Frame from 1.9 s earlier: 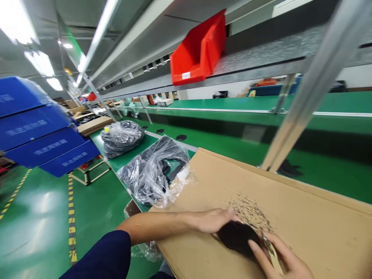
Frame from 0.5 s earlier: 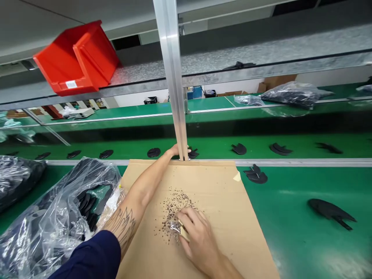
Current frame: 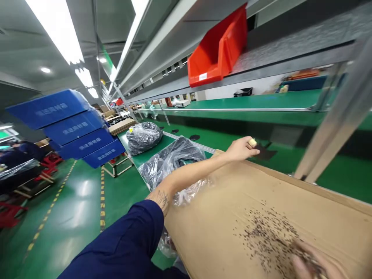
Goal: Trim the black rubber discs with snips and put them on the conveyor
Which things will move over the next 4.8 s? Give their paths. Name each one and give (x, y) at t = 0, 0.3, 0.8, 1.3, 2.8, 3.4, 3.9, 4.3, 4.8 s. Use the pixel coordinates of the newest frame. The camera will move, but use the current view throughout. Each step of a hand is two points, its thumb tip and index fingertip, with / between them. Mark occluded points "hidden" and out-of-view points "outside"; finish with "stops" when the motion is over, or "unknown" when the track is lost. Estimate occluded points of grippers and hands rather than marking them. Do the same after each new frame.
curved black piece with stem: (261, 152) (286, 243) (274, 255) (274, 259) (260, 253) (256, 256) (253, 256) (260, 254) (252, 278)
black rubber disc: hidden hidden hidden (192, 169) (253, 257) (252, 255) (250, 256) (258, 256) (246, 277)
left hand: (264, 156)/(256, 149) (268, 236)/(257, 217) (197, 179)/(195, 179) (194, 173)/(191, 172) (259, 254)/(262, 240) (262, 265)/(266, 246) (263, 267)/(266, 259) (249, 246)/(275, 259) (260, 278)/outside

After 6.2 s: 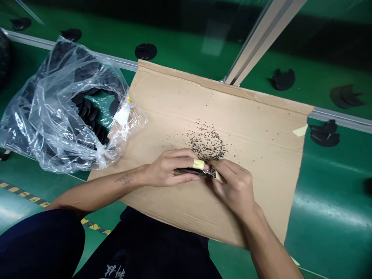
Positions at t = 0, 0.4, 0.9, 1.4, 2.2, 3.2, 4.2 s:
yellow-handled snips: (215, 174) (213, 169) (228, 173) (206, 188) (213, 172) (216, 168) (235, 173)
curved black piece with stem: (194, 170) (192, 167) (191, 158) (197, 168) (200, 174) (198, 169) (206, 159)
black rubber disc: (189, 171) (188, 168) (187, 157) (196, 168) (199, 175) (196, 170) (197, 163)
left hand: (199, 177)/(208, 167) (199, 173)/(210, 160) (198, 166)/(200, 153) (191, 162)/(198, 161) (194, 170)/(201, 168) (197, 173)/(207, 163) (200, 167)/(191, 166)
right hand: (213, 167)/(207, 166) (213, 164)/(209, 159) (209, 167)/(210, 162) (206, 175)/(201, 174) (213, 163)/(208, 160) (220, 163)/(213, 156) (217, 165)/(217, 159)

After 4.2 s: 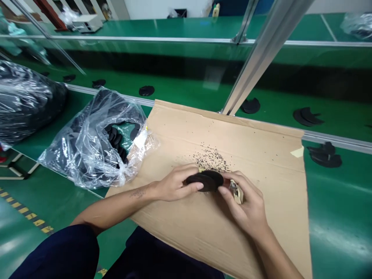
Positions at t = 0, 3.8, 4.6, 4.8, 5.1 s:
yellow-handled snips: (236, 191) (242, 183) (230, 192) (228, 194) (228, 195)
curved black piece with stem: (209, 179) (176, 100) stops
black rubber disc: (202, 182) (177, 101) stops
curved black piece with stem: (251, 106) (219, 172) (211, 178) stops
black rubber disc: hidden (198, 143) (205, 182) stops
left hand: (204, 185)/(196, 185) (195, 139)/(194, 140) (203, 172)/(209, 164) (203, 173)/(208, 166) (204, 176)/(209, 169)
right hand: (219, 184)/(218, 178) (223, 175)/(222, 174) (214, 184)/(217, 192) (212, 186)/(213, 191) (212, 186)/(212, 188)

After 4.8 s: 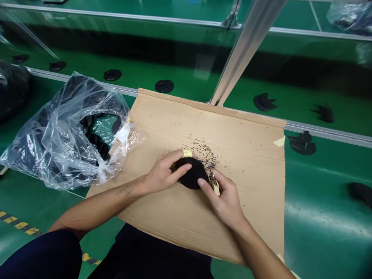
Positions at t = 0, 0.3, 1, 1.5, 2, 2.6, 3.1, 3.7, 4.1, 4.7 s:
yellow-handled snips: (214, 184) (214, 185) (216, 198) (212, 197) (216, 193) (208, 181) (207, 181) (207, 177) (212, 176) (219, 194)
curved black piece with stem: (196, 169) (195, 169) (192, 180) (194, 183) (193, 179) (191, 178) (189, 177) (188, 178) (187, 169) (196, 174)
black rubber disc: (191, 174) (190, 173) (190, 182) (191, 184) (190, 180) (187, 179) (186, 178) (185, 179) (183, 170) (194, 174)
left hand: (190, 164)/(195, 157) (191, 167)/(196, 160) (197, 188)/(206, 175) (196, 189)/(203, 177) (196, 187)/(200, 172) (195, 185)/(196, 176) (195, 186)/(198, 175) (193, 183)/(198, 175) (193, 174)/(195, 163) (184, 166)/(195, 167)
right hand: (199, 177)/(200, 181) (199, 176)/(199, 179) (202, 185)/(198, 182) (202, 185)/(195, 182) (202, 184)/(197, 182) (208, 175)/(201, 171) (208, 175)/(201, 171) (210, 174)/(204, 168) (208, 172)/(204, 165) (207, 181)/(202, 181)

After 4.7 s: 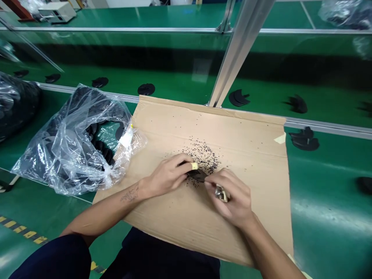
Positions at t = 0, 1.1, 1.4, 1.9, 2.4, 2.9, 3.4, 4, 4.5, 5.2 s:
yellow-handled snips: (221, 194) (210, 180) (211, 181) (210, 181) (217, 173) (218, 187) (217, 194) (205, 191) (211, 186) (218, 183)
curved black piece with stem: (198, 174) (199, 181) (199, 181) (196, 179) (198, 169) (198, 179) (200, 167) (186, 93) (168, 88) (168, 88)
black rubber disc: (196, 175) (197, 183) (198, 182) (194, 180) (195, 170) (195, 180) (197, 172) (185, 96) (168, 91) (168, 91)
curved black piece with stem: (238, 98) (238, 98) (238, 98) (238, 98) (238, 98) (238, 98) (238, 98) (238, 98) (216, 129) (183, 177)
left hand: (186, 168)/(197, 168) (192, 179)/(198, 179) (193, 180)/(200, 178) (192, 181)/(206, 175) (192, 173)/(196, 167) (194, 163)/(200, 169) (193, 157)/(196, 156) (194, 83)/(192, 81) (225, 79)/(222, 77) (182, 172)/(177, 163)
right hand: (209, 182)/(204, 181) (215, 173)/(204, 168) (215, 173)/(205, 168) (213, 175)/(205, 171) (216, 171)/(209, 163) (209, 178)/(205, 177) (218, 181)/(210, 170) (213, 188)/(204, 178) (217, 185)/(207, 174) (200, 180)/(197, 174)

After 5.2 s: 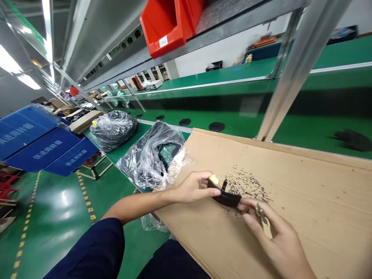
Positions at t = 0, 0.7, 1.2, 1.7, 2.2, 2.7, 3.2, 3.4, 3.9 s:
yellow-handled snips: (264, 221) (270, 220) (271, 220) (269, 223) (263, 224) (259, 241) stops
curved black piece with stem: (226, 197) (238, 200) (237, 204) (242, 203) (238, 204) (233, 211) (230, 215) stops
black rubber disc: hidden hidden (194, 160) (236, 205) (234, 206) (231, 210) (227, 215) (231, 216) (230, 214)
left hand: (224, 194)/(219, 189) (175, 143)/(172, 141) (187, 161)/(190, 157) (236, 200)/(241, 189) (232, 200)/(240, 188) (237, 216)/(246, 206) (237, 225)/(242, 212) (235, 217)/(248, 211) (236, 225)/(244, 212)
right hand: (243, 210)/(239, 205) (253, 206)/(256, 214) (251, 204)/(257, 218) (249, 208)/(258, 224) (244, 209)/(249, 223) (245, 223)/(239, 221) (248, 226)/(236, 217) (248, 226)/(236, 220) (245, 226)/(236, 221)

